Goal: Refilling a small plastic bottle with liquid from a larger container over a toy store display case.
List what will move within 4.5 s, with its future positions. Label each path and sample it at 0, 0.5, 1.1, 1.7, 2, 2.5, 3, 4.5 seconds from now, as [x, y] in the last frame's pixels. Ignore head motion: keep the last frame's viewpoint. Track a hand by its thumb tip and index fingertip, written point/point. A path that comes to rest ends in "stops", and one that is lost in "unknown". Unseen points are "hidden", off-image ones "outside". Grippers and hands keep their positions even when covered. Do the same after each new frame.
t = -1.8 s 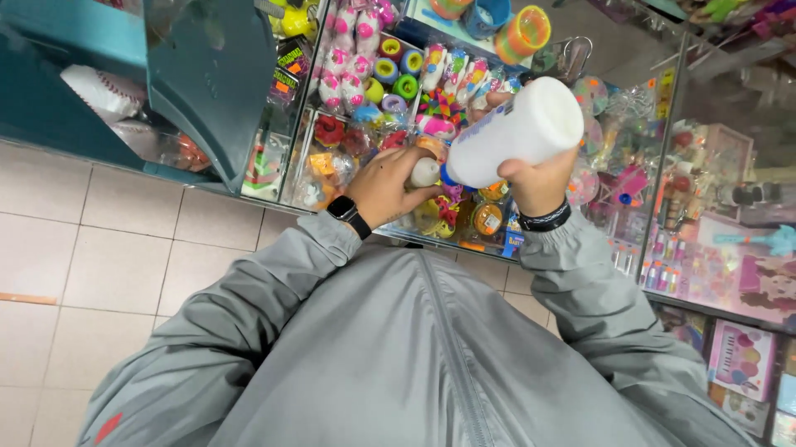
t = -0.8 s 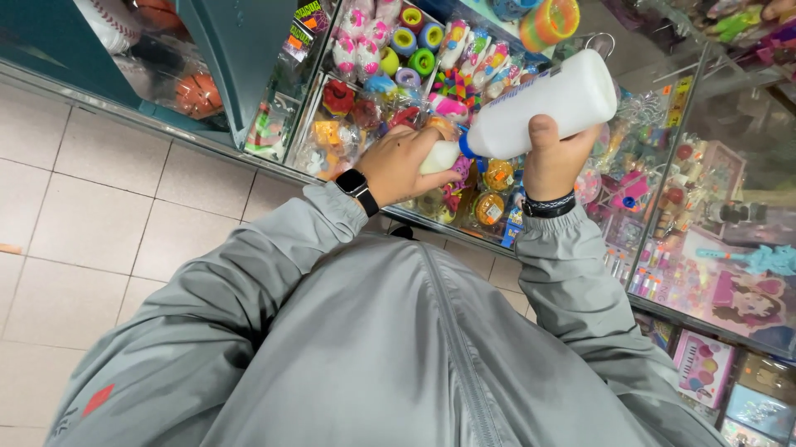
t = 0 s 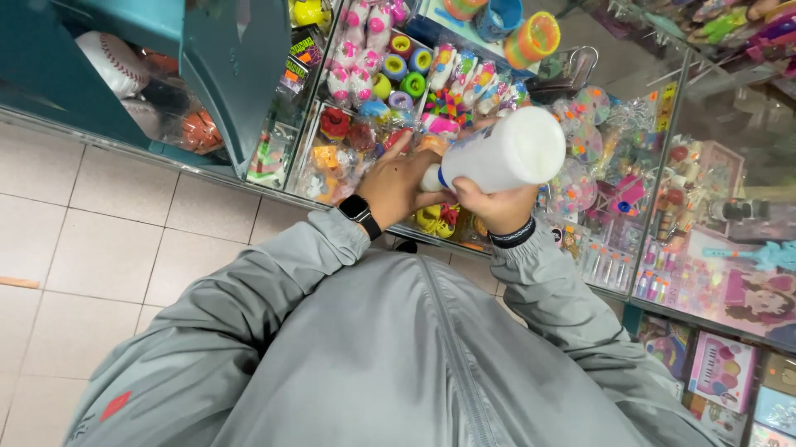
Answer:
large white glue bottle with blue flip cap: [502, 153] [485, 163] [489, 192] [463, 159] [498, 141] [627, 82] [684, 76] hidden
small translucent plastic bottle: [430, 179] [417, 184] [414, 194] [400, 181] [415, 179] [475, 171] [494, 162] [462, 159]
left hand: [455, 202]/[441, 168] [438, 206]/[425, 169] [435, 213]/[425, 176] [424, 197]/[407, 165] [442, 198]/[420, 167] [508, 194]/[472, 160] [528, 190]/[487, 150] [495, 185]/[462, 146]
right hand: [447, 187]/[520, 123] [429, 201]/[491, 133] [435, 220]/[503, 142] [420, 207]/[458, 151] [435, 172]/[503, 126] [610, 123]/[617, 63] [684, 109]/[700, 29] unknown

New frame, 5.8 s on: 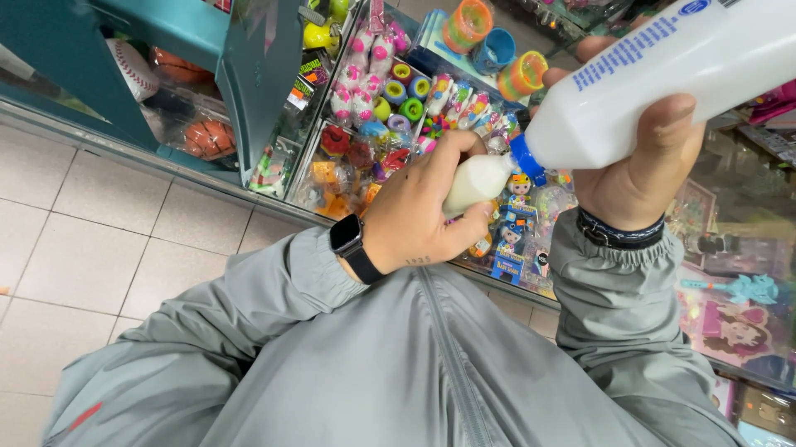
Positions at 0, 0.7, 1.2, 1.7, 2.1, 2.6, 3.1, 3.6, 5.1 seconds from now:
large white glue bottle with blue flip cap: [665, 75] [673, 92] [673, 117] [668, 101] [674, 95] [666, 88] stops
left hand: [483, 207]/[477, 159] [495, 211]/[487, 157] [494, 218]/[483, 160] [491, 216]/[479, 156] [494, 209]/[482, 149] [491, 205]/[479, 142] [492, 203]/[478, 143] [494, 204]/[480, 142] [501, 209]/[481, 150]
right hand: [676, 111]/[648, 31] [673, 143]/[743, 48] [671, 175]/[726, 50] [659, 161]/[743, 63] [667, 152]/[734, 62] [662, 141]/[737, 46] [662, 135]/[734, 41] [658, 127]/[732, 40] [679, 135]/[782, 55]

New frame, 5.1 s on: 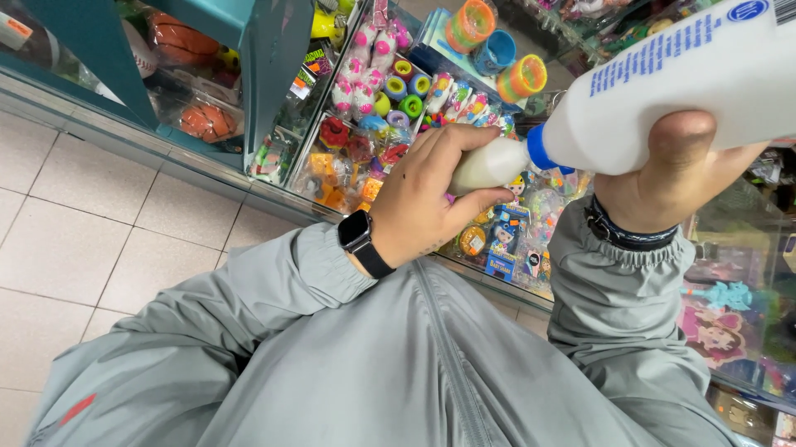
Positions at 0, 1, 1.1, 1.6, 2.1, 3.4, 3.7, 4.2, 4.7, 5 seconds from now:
large white glue bottle with blue flip cap: [674, 84] [673, 86] [675, 84] [683, 81] [686, 73] [678, 74] [609, 113] [590, 119] [618, 146] [574, 177]
small translucent plastic bottle: [490, 166] [490, 164] [490, 165] [494, 164] [495, 162] [474, 177] [456, 189] [458, 205] [495, 270] [500, 322]
left hand: [511, 200]/[493, 141] [511, 197]/[492, 140] [512, 198]/[493, 141] [515, 196]/[498, 139] [515, 195]/[497, 136] [482, 194]/[480, 157] [457, 204]/[460, 169] [476, 223]/[458, 189] [526, 271]/[502, 248] [522, 304]/[502, 309]
right hand: [686, 133]/[789, 58] [684, 120]/[742, 55] [686, 120]/[743, 50] [718, 115]/[766, 42] [745, 106]/[762, 31] [751, 78]/[622, 48] [658, 114]/[562, 95] [658, 127]/[574, 93] [695, 141]/[585, 134] [636, 159]/[538, 139]

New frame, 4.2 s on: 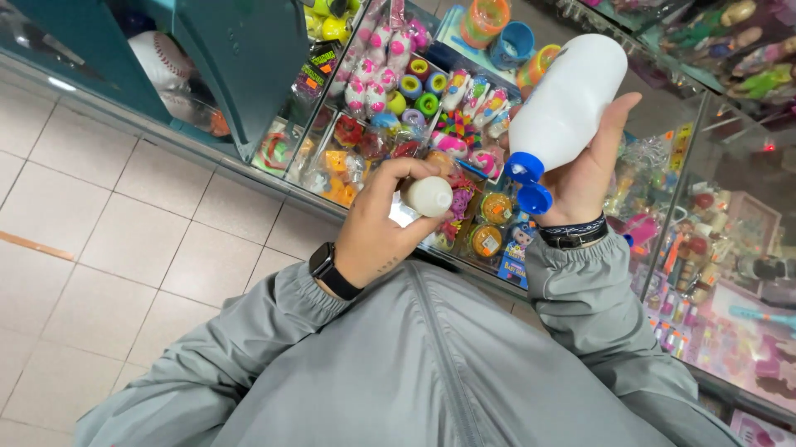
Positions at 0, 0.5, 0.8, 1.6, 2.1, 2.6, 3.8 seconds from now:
large white glue bottle with blue flip cap: [568, 103] [600, 131] [555, 167] [542, 318] [493, 329] [550, 284] [644, 188]
small translucent plastic bottle: [428, 195] [469, 264] [477, 320] [463, 418] [459, 397] [590, 346] [632, 280]
left hand: [448, 214]/[426, 178] [503, 267]/[476, 240] [503, 303]/[479, 306] [492, 385]/[470, 396] [514, 375]/[464, 368] [609, 333]/[597, 322] [686, 288]/[634, 255]
right hand: [635, 107]/[557, 77] [686, 122]/[566, 120] [616, 144]/[517, 128] [609, 292]/[476, 295] [502, 305]/[450, 321] [557, 232]/[506, 257] [696, 166]/[617, 154]

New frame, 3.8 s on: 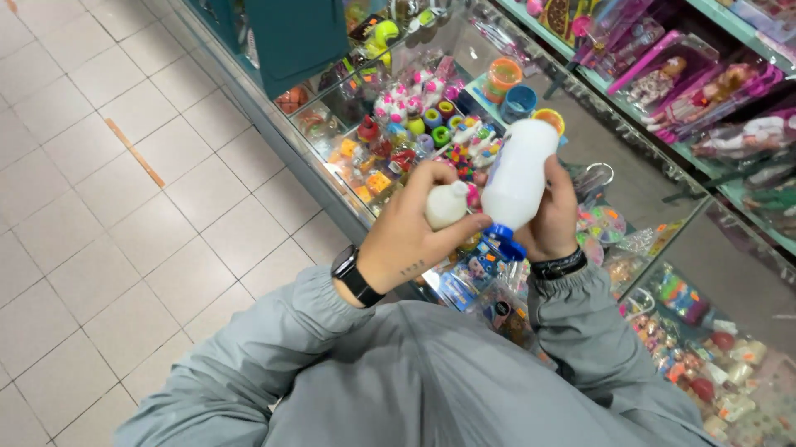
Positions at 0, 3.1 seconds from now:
large white glue bottle with blue flip cap: [519, 176] [574, 141]
small translucent plastic bottle: [445, 205] [486, 229]
left hand: [486, 223]/[458, 189] [511, 266]/[495, 198]
right hand: [553, 156]/[504, 144] [622, 128]/[561, 74]

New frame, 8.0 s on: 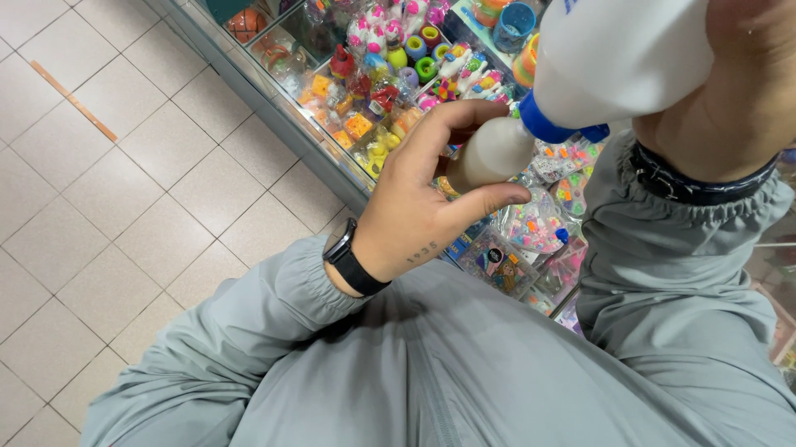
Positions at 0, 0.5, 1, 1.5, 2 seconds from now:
large white glue bottle with blue flip cap: hidden hidden [675, 63] [698, 73] [691, 77]
small translucent plastic bottle: [493, 153] [494, 154] [491, 156] [490, 171] [490, 183]
left hand: [527, 195]/[500, 113] [525, 196]/[500, 115] [518, 192]/[499, 121] [508, 192]/[498, 137] [503, 197]/[495, 152]

